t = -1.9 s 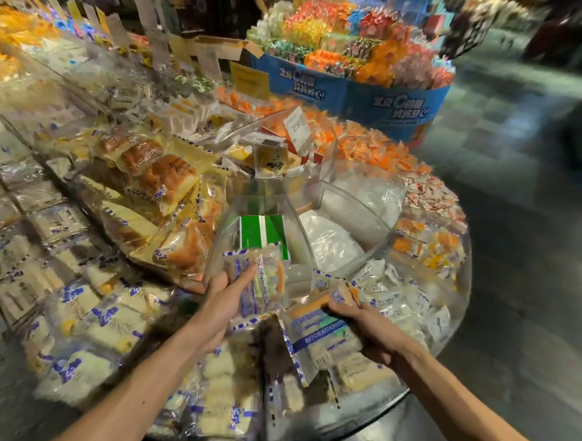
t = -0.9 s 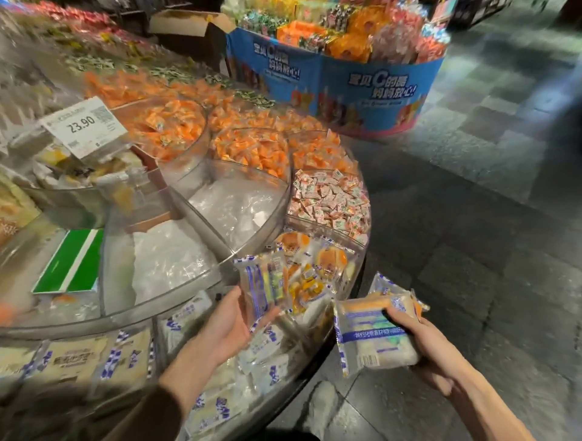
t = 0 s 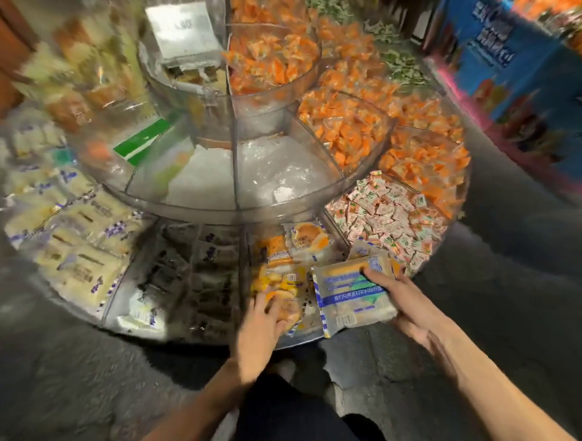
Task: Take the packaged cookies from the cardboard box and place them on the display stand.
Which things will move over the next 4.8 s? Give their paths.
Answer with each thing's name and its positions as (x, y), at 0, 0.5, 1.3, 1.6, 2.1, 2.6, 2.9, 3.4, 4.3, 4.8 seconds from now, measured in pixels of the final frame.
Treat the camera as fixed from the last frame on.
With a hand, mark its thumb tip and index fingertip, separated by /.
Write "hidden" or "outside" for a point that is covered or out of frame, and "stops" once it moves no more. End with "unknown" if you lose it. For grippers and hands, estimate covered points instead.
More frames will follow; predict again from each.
square beige packet with blue-striped back: (353, 294) (387, 306) (382, 266) (369, 270) (273, 306) (192, 270) (186, 257) (173, 258) (29, 316) outside
clear packet with round orange pastry: (375, 254) (377, 257) (380, 264) (381, 232) (339, 257) (299, 242) (282, 246) (270, 243) stops
left hand: (288, 318)/(282, 293) (331, 336)/(326, 272) (350, 259)/(334, 243) (347, 270)/(321, 269) (247, 283)/(244, 277) (187, 259)/(188, 257) (185, 254)/(191, 256) (176, 261)/(184, 261) (52, 314)/(52, 314) (2, 259)/(0, 244)
right hand: (363, 273)/(355, 273) (384, 279)/(367, 277) (400, 242)/(371, 246) (368, 271)/(357, 246) (349, 265)/(350, 255) (284, 243)/(286, 247) (263, 252)/(277, 249) (252, 236)/(250, 259) (90, 305)/(107, 304) (16, 283)/(29, 261)

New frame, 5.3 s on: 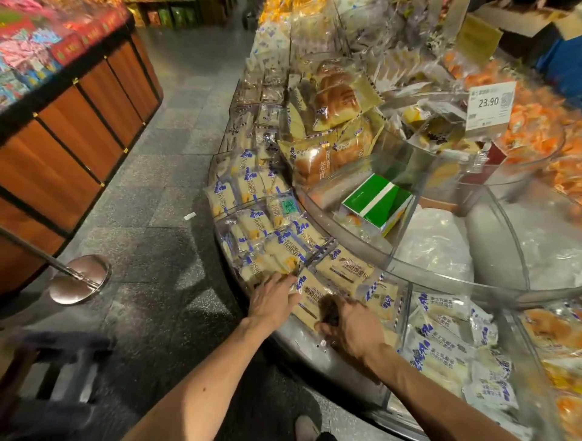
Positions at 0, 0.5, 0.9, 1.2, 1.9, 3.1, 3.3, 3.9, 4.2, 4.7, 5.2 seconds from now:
left hand: (300, 291)/(295, 272) (148, 271)/(125, 295) outside outside outside outside outside outside outside unknown
right hand: (316, 318)/(333, 302) (187, 306)/(197, 288) outside outside outside outside outside outside outside outside unknown

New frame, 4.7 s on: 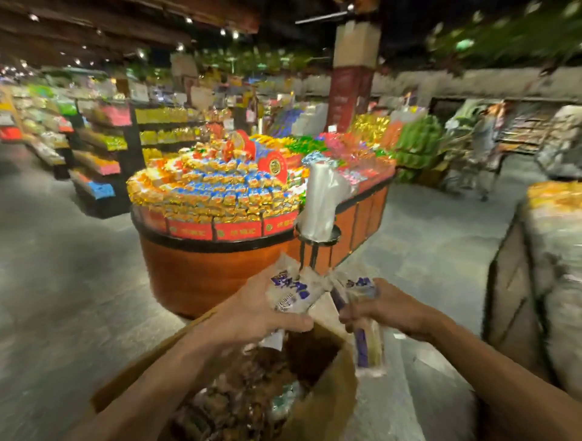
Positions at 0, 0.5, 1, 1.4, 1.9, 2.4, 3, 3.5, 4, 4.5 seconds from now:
slim white packet with blue logo: (356, 291) outside hidden hidden hidden hidden hidden hidden hidden hidden
left hand: (317, 325)/(300, 277) outside unknown
right hand: (342, 320)/(347, 316) outside unknown

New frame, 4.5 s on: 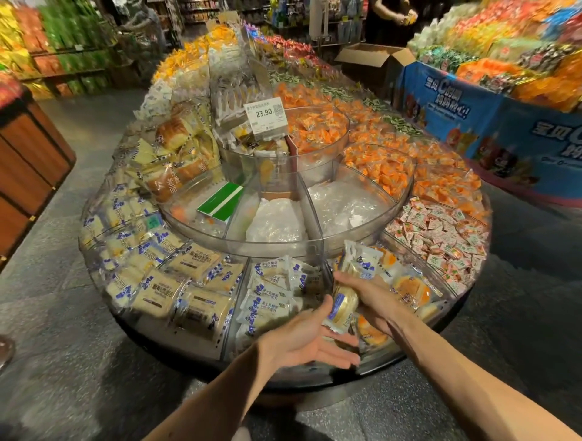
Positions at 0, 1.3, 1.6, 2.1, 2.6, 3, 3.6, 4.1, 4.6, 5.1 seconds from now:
slim white packet with blue logo: (341, 307) (315, 318) (309, 315) (288, 320) (259, 335) (259, 335) (259, 335) (259, 335) hidden hidden
slim white packet with blue logo: (361, 263) (330, 307) (331, 308) (325, 311) (316, 320) (315, 336) (263, 312) (260, 317) hidden hidden
left hand: (335, 298)/(349, 316) (239, 349)/(253, 344) (265, 328)/(268, 324) (276, 301)/(274, 307) (243, 319)/(246, 318) (253, 323)/(254, 316) (251, 300)/(248, 300) (252, 311)/(248, 307) outside outside
right hand: (329, 277)/(328, 274) (305, 301)/(322, 293) (306, 313)/(314, 305) (303, 320)/(305, 313) (311, 328)/(309, 317) (306, 343)/(308, 324) (272, 323)/(276, 302) (268, 324)/(270, 306) outside outside

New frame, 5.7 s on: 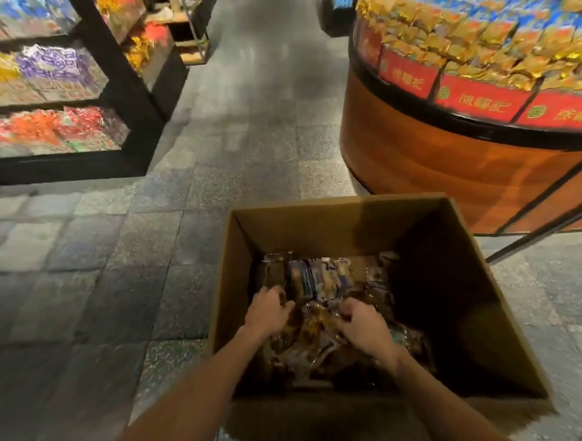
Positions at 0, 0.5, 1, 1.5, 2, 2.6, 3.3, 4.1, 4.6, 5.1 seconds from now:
square gold packet: (274, 274) (274, 274) (283, 272) (289, 278) (321, 263) hidden hidden hidden hidden hidden
square beige packet with blue-striped back: (305, 278) (305, 278) (310, 287) (324, 294) (367, 320) hidden hidden hidden hidden hidden
left hand: (292, 301)/(284, 296) (274, 275)/(252, 270) (291, 280)/(265, 273) (299, 286)/(280, 279) (320, 287)/(316, 248) unknown
right hand: (331, 318)/(335, 316) (307, 287)/(320, 278) (310, 287)/(317, 286) (327, 296)/(331, 281) (363, 315)/(383, 298) unknown

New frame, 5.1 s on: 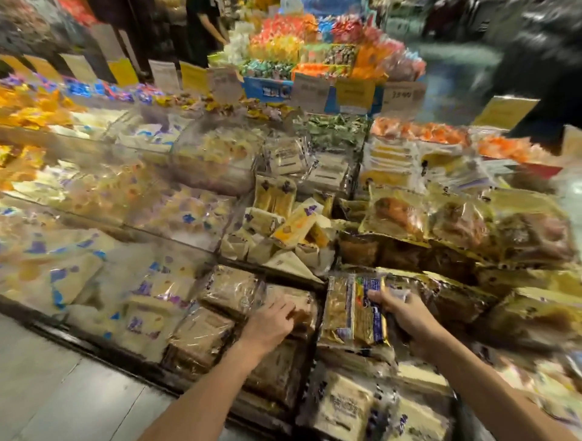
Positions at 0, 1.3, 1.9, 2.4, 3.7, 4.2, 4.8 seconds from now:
square gold packet: (354, 311) (247, 299) (270, 356) (268, 365) (268, 365) (268, 365) hidden
square beige packet with blue-striped back: hidden (311, 313) (332, 335) (314, 343) (424, 356) (435, 367) (462, 374)
left hand: (278, 342)/(286, 328) (239, 306)/(249, 283) (272, 375)/(274, 366) (295, 359)/(315, 334) (412, 343)/(394, 316) (431, 354)/(416, 347) outside
right hand: (370, 293)/(371, 309) (323, 285)/(318, 294) (345, 306)/(341, 315) (322, 308)/(329, 314) (549, 411)/(551, 406) (545, 416)/(539, 398) outside

